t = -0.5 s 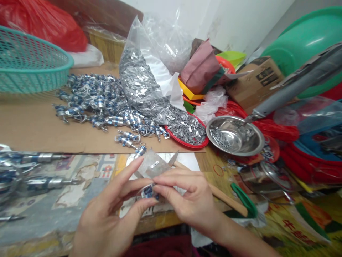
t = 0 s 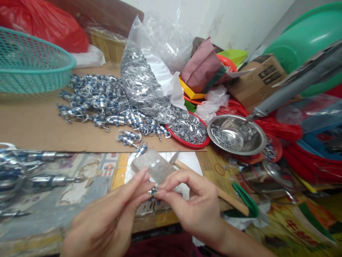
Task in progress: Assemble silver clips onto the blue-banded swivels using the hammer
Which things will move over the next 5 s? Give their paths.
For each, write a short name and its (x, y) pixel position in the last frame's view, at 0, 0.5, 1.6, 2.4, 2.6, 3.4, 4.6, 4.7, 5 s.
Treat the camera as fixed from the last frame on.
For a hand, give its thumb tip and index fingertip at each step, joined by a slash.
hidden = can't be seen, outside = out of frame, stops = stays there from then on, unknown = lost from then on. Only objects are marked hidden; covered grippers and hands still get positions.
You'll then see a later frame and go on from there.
wooden-handled hammer: (220, 194) (220, 194) (220, 194) (220, 194) (220, 194) (190, 178) (197, 178) stops
blue-banded silver swivel: (153, 193) (153, 196) (151, 190) (147, 185) (148, 185) (150, 187) (156, 198) (156, 195) (155, 190)
left hand: (144, 190)/(145, 171) (148, 187)/(138, 157) (153, 190)/(134, 176) (151, 192)/(134, 174) (151, 190)/(134, 173) (150, 188)/(134, 173) (149, 189)/(153, 192) (149, 189)/(153, 190) (154, 190)/(149, 171)
right hand: (158, 192)/(164, 194) (158, 198)/(174, 200) (156, 170)/(151, 166) (155, 188)/(148, 184) (162, 190)/(149, 185) (201, 195)/(188, 172) (190, 130)/(189, 128) (190, 131)/(187, 130) (161, 183)/(149, 181)

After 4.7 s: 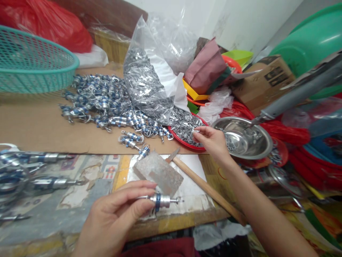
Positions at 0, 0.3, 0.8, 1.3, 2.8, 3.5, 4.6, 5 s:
wooden-handled hammer: (202, 183) (202, 183) (202, 183) (202, 183) (202, 183) (202, 183) (183, 190) (182, 191)
blue-banded silver swivel: (159, 201) (158, 197) (157, 199) (154, 199) (152, 196) stops
left hand: (151, 195)/(156, 196) (157, 195)/(152, 176) (156, 197)/(161, 191) (150, 190)/(153, 192) (155, 192)/(149, 189) (148, 189)/(140, 181) (151, 190)/(136, 180) (152, 191)/(136, 179)
right hand: (193, 133)/(190, 132) (165, 189)/(152, 187) (164, 201)/(156, 197) (168, 218)/(155, 214) (194, 133)/(190, 134) (147, 183)/(142, 186) (204, 212)/(183, 191) (207, 209)/(189, 191)

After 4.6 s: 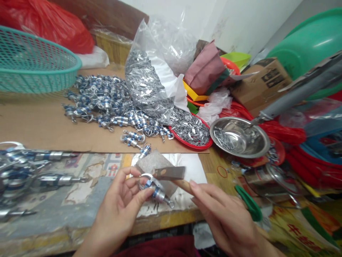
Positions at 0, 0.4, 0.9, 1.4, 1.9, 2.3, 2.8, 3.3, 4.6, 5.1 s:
wooden-handled hammer: (184, 185) (184, 185) (193, 173) stops
left hand: (153, 186)/(139, 176) (154, 186)/(138, 175) (152, 189)/(154, 189) (153, 190)/(158, 185) (157, 192)/(158, 173) (158, 193)/(162, 180) (155, 185)/(160, 186) (156, 186)/(161, 185) (157, 192)/(142, 162) (156, 193)/(142, 163)
right hand: (204, 207)/(184, 186) (207, 204)/(190, 185) (184, 153)/(179, 149) (193, 133)/(192, 136) (165, 186)/(162, 196) (164, 187)/(163, 195) (171, 204)/(160, 202) (175, 207)/(160, 203) (189, 138)/(186, 138) (164, 192)/(153, 193)

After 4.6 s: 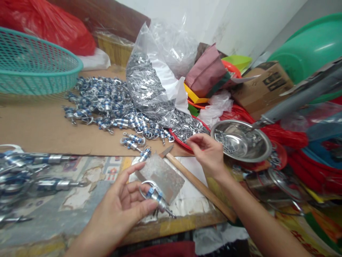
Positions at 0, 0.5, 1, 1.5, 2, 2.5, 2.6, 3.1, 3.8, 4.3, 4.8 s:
wooden-handled hammer: (196, 182) (196, 182) (196, 182) (200, 175) (184, 200) (190, 173) (199, 181) stops
blue-banded silver swivel: (157, 198) (154, 194) (156, 197) (156, 197) (157, 198) (63, 181) stops
blue-banded silver swivel: (130, 143) (130, 143) (130, 143) (130, 143) (130, 143) (130, 143) (130, 143) (127, 149) (158, 191) (161, 189) (150, 185)
right hand: (190, 142)/(187, 142) (164, 200)/(153, 200) (181, 194)/(165, 190) (201, 189)/(197, 172) (207, 221)/(195, 196) (190, 166)/(186, 165) (191, 151)/(188, 150) (192, 135)/(193, 132) (189, 136)/(189, 132) (172, 158)/(175, 151) (157, 188)/(165, 180)

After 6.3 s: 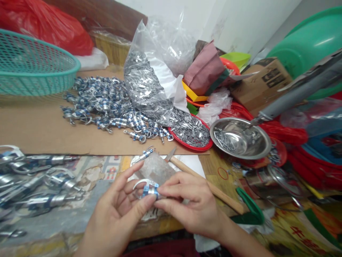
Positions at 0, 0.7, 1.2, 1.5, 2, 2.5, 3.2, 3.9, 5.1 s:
wooden-handled hammer: (208, 184) (208, 184) (208, 184) (208, 184) (208, 184) (208, 184) (191, 171) (197, 189) (198, 172)
blue-banded silver swivel: (151, 191) (157, 198) (157, 200) (158, 199) (154, 195) (153, 196) (158, 200) (158, 197) (163, 198)
left hand: (157, 192)/(143, 164) (158, 195)/(146, 158) (157, 197)/(145, 159) (157, 198)/(145, 161) (157, 200)/(146, 163) (154, 202)/(160, 189) (155, 199)/(162, 187) (158, 199)/(148, 161) (157, 194)/(154, 166)
right hand: (160, 196)/(156, 193) (189, 138)/(190, 133) (192, 134)/(188, 132) (165, 178)/(157, 179) (168, 210)/(161, 207) (159, 224)/(153, 222) (188, 174)/(187, 168) (209, 209)/(190, 190) (187, 140)/(186, 139)

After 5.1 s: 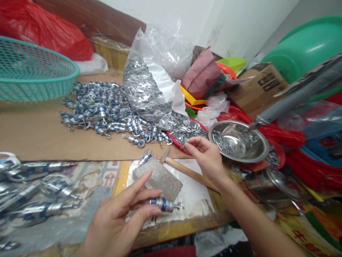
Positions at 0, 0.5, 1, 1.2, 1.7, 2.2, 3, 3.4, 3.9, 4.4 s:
wooden-handled hammer: (194, 176) (194, 176) (194, 176) (194, 176) (194, 176) (194, 176) (194, 176) (194, 176) (184, 171) (190, 198)
blue-banded silver swivel: (162, 204) (158, 203) (160, 208) (160, 205) (155, 205) (155, 206) (155, 204) (151, 202) (155, 205) (157, 205)
left hand: (155, 201)/(152, 172) (155, 208)/(162, 187) (152, 199)/(160, 196) (150, 202)/(161, 200) (154, 197)/(145, 172) (152, 196)/(142, 171) (152, 198)/(142, 171) (153, 199)/(143, 171) (152, 198)/(142, 171) (153, 199)/(140, 170)
right hand: (186, 144)/(184, 143) (164, 200)/(162, 204) (172, 220)/(160, 220) (174, 209)/(161, 210) (187, 151)/(182, 151) (192, 138)/(190, 136) (157, 189)/(148, 195) (161, 212)/(156, 217) (183, 173)/(181, 166) (211, 220)/(197, 196)

